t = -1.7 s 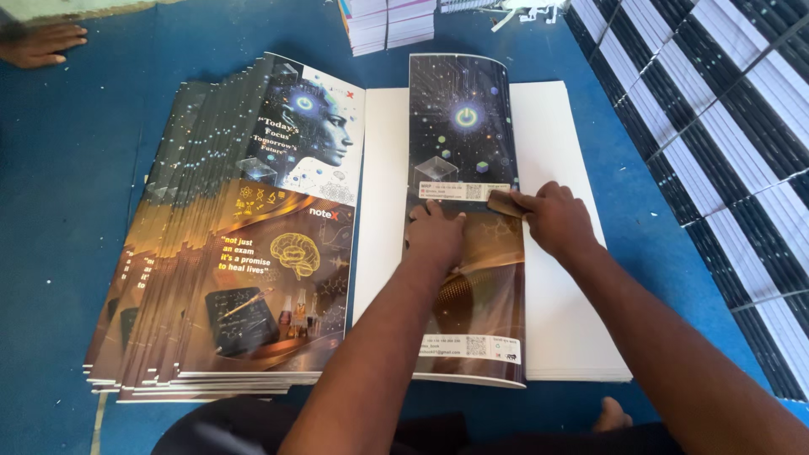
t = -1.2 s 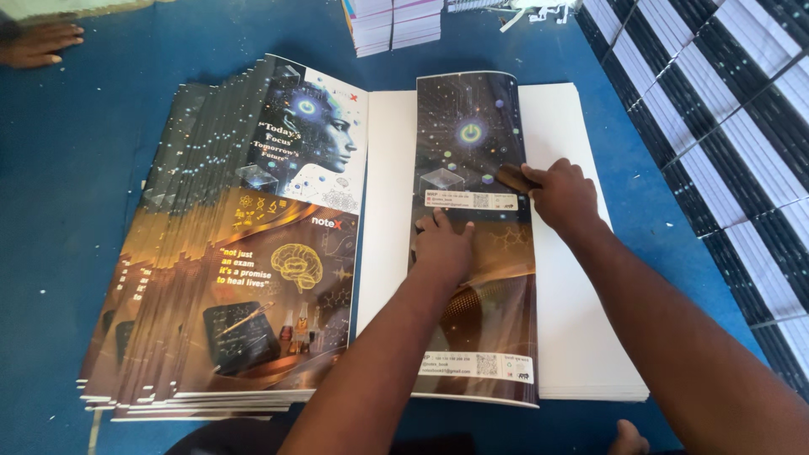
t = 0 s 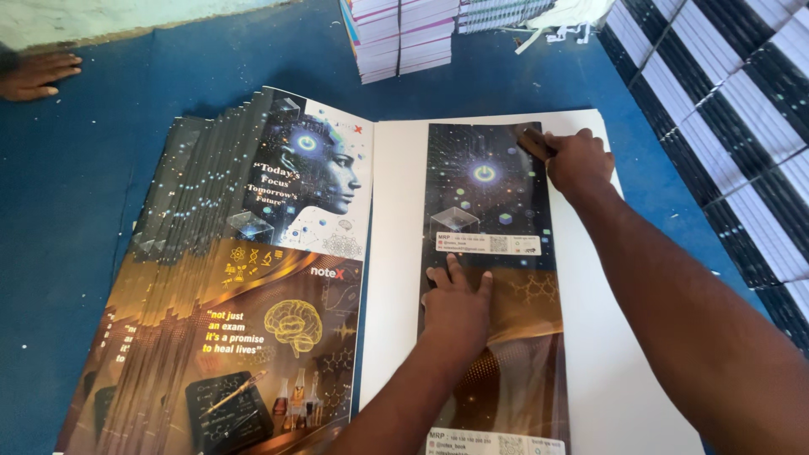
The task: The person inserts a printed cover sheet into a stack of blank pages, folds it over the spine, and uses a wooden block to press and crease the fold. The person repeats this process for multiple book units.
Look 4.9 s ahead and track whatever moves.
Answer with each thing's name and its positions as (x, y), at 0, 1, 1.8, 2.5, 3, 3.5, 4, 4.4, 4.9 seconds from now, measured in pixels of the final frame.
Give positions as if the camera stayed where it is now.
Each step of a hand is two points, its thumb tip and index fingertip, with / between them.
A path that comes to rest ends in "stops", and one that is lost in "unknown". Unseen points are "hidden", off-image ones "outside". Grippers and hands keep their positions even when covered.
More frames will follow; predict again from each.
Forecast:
brown wooden block: (544, 149) (538, 139) (546, 215) (557, 270) (566, 290) (563, 289) (571, 342) (573, 385) (579, 438)
left hand: (476, 313)/(486, 270) (475, 316)/(483, 270) (477, 313)/(490, 271) (480, 336)/(496, 270) (485, 336)/(499, 267) (484, 326)/(496, 262) (484, 301)/(498, 259) (486, 307)/(496, 259) (486, 300)/(494, 259)
right hand: (549, 159)/(547, 137) (546, 154)/(542, 129) (554, 216)/(542, 191) (562, 265)/(552, 243) (572, 287)/(557, 257) (572, 284)/(553, 257) (576, 327)/(560, 305) (578, 373)/(576, 352) (585, 423)/(573, 390)

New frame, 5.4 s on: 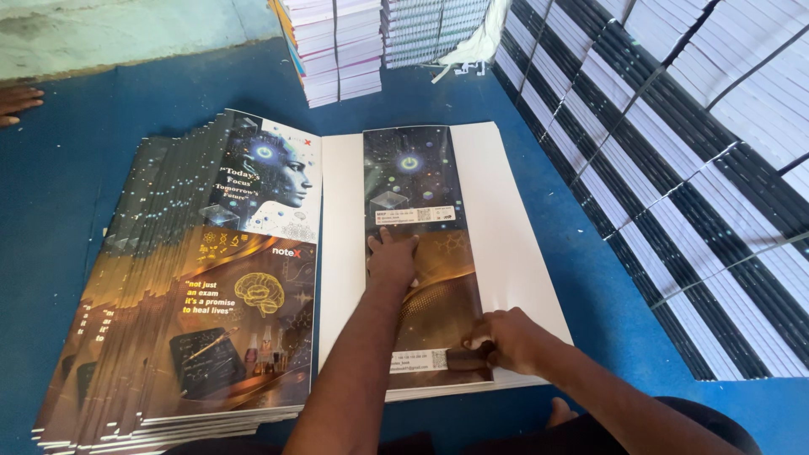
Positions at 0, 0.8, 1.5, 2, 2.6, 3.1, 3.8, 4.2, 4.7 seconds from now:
brown wooden block: (475, 360) (481, 372) (589, 277) (587, 289) stops
booklet with printed cover: (420, 244) (421, 245) (421, 243) (422, 245) (412, 237) (387, 239) (275, 246) (247, 249) (244, 258)
left hand: (410, 282)/(416, 236) (412, 278)/(417, 239) (409, 270)/(415, 237) (413, 287)/(405, 257) (469, 268)/(426, 264) (419, 265)/(411, 266) (229, 255)/(226, 244) (187, 276)/(180, 260) (186, 306)/(187, 260)
right hand: (490, 363)/(465, 343) (501, 383)/(471, 347) (576, 270)/(580, 255) (478, 297)/(483, 281) (461, 287)/(457, 276) (457, 297)/(441, 274) (456, 303)/(454, 283) (460, 305)/(461, 284) (504, 287)/(523, 263)

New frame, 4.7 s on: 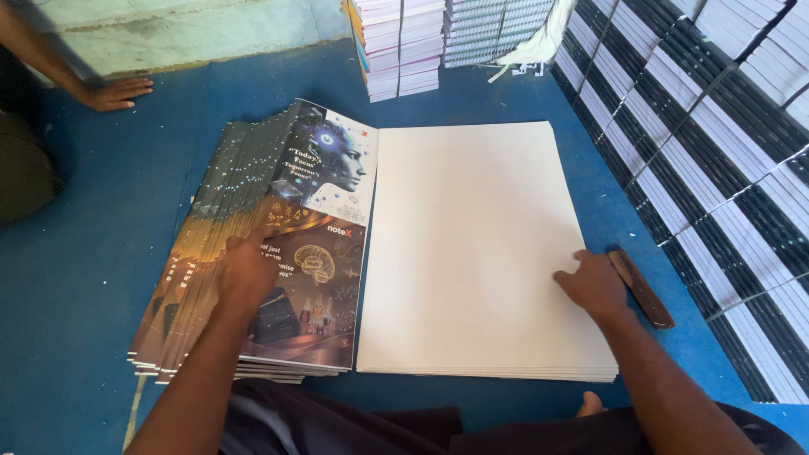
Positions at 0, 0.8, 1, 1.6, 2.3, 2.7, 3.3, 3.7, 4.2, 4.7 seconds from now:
booklet with printed cover: (478, 240) (478, 240) (478, 240) (482, 241) (490, 238) (491, 237) (498, 232) (503, 229) (506, 234) (525, 233)
left hand: (266, 262)/(269, 223) (383, 285)/(368, 270) (386, 286)/(367, 273) (392, 295)/(374, 269) (400, 295)/(386, 268) (403, 296)/(387, 269) (399, 280)/(384, 259) (389, 273)/(375, 257) (392, 264)/(393, 262) (414, 265)/(408, 267)
right hand: (554, 277)/(576, 255) (559, 277)/(592, 278) (558, 273)/(592, 282) (570, 263)/(594, 277) (572, 267)/(612, 255) (566, 268)/(602, 270) (593, 249)/(603, 243) (610, 249)/(619, 239) (612, 247)/(623, 236) (621, 233)/(630, 222)

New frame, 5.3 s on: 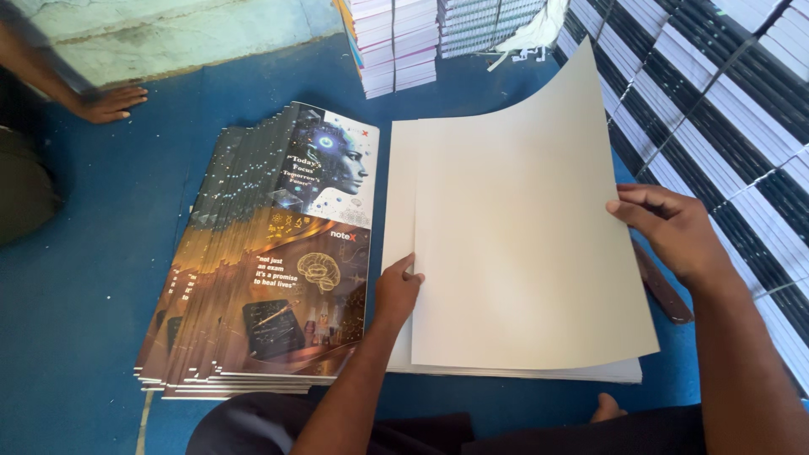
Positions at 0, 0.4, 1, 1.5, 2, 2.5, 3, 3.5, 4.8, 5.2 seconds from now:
booklet with printed cover: (525, 234) (516, 243) (516, 229) (481, 227) (471, 227) (468, 225) (469, 230) stops
left hand: (422, 278)/(411, 255) (424, 285)/(413, 263) (419, 272)/(419, 265) (421, 245)/(424, 257) (428, 246)/(426, 257) (427, 247)/(422, 258) (425, 252)/(406, 247) (419, 256)/(401, 242) stops
right hand: (613, 206)/(612, 199) (556, 219)/(553, 204) (494, 247)/(490, 221) (454, 258)/(447, 236) (446, 264)/(442, 248) (477, 220)/(496, 186) (473, 228)/(496, 191) (468, 232)/(490, 195) stops

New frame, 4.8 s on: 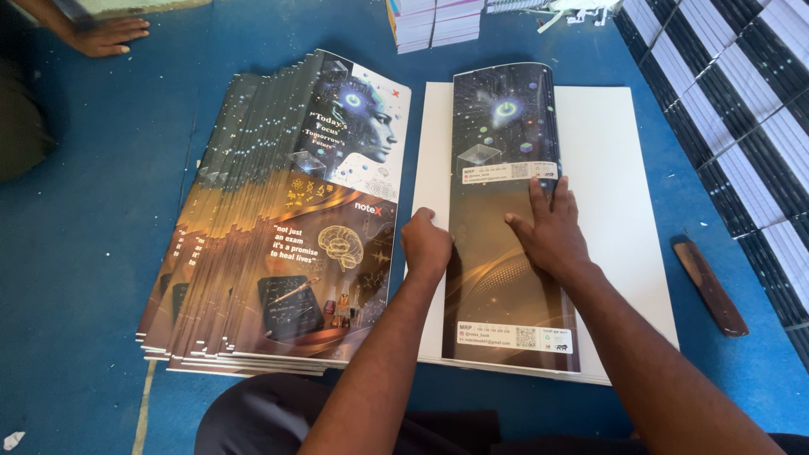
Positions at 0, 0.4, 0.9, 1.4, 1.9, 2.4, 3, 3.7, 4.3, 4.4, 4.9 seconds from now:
brown wooden block: (709, 287) (709, 287) (709, 287) (709, 287) (709, 287) (709, 287) (709, 287) (710, 288) (623, 219) (595, 219) (556, 230)
left hand: (446, 233)/(431, 214) (449, 233)/(431, 214) (439, 230)/(436, 213) (461, 231)/(463, 223) (481, 251)/(470, 218) (494, 214)/(490, 206) (499, 253)/(492, 199) (501, 252)/(491, 199) (501, 248)/(503, 198) (501, 244)/(509, 198) (500, 250)/(509, 200)
right hand: (507, 217)/(535, 176) (509, 217)/(537, 177) (507, 221)/(536, 179) (507, 220)/(533, 182) (508, 223)/(532, 191) (508, 224)/(533, 193) (565, 208)/(567, 182) (688, 281)/(705, 282) (619, 225)/(610, 203) (593, 227)/(581, 200) (567, 244)/(552, 217)

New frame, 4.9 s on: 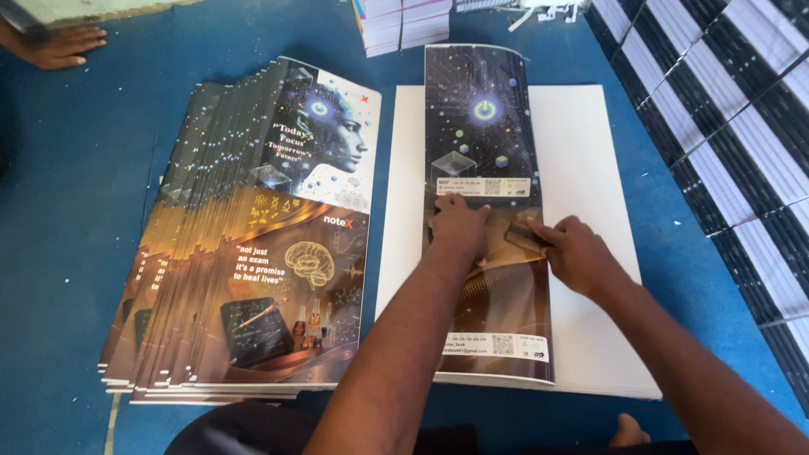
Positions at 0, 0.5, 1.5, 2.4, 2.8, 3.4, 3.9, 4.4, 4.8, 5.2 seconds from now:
brown wooden block: (535, 241) (540, 207) (530, 112) (517, 69) (518, 78) (526, 132) (539, 188) (564, 241) (564, 273) (564, 300)
left hand: (481, 259)/(488, 207) (483, 235)/(487, 206) (482, 236)/(486, 203) (475, 238)/(483, 200) (478, 236)/(483, 200) (481, 250)/(486, 197) (485, 231)/(488, 196) (479, 237)/(489, 199) (481, 254)/(490, 198) (482, 251)/(489, 198)
right hand: (548, 251)/(532, 224) (550, 220)/(536, 194) (545, 139)/(536, 114) (535, 92)/(532, 76) (538, 104)/(528, 89) (537, 151)/(523, 138) (540, 195)/(525, 187) (547, 248)/(536, 232) (550, 274)/(535, 254) (555, 301)/(537, 277)

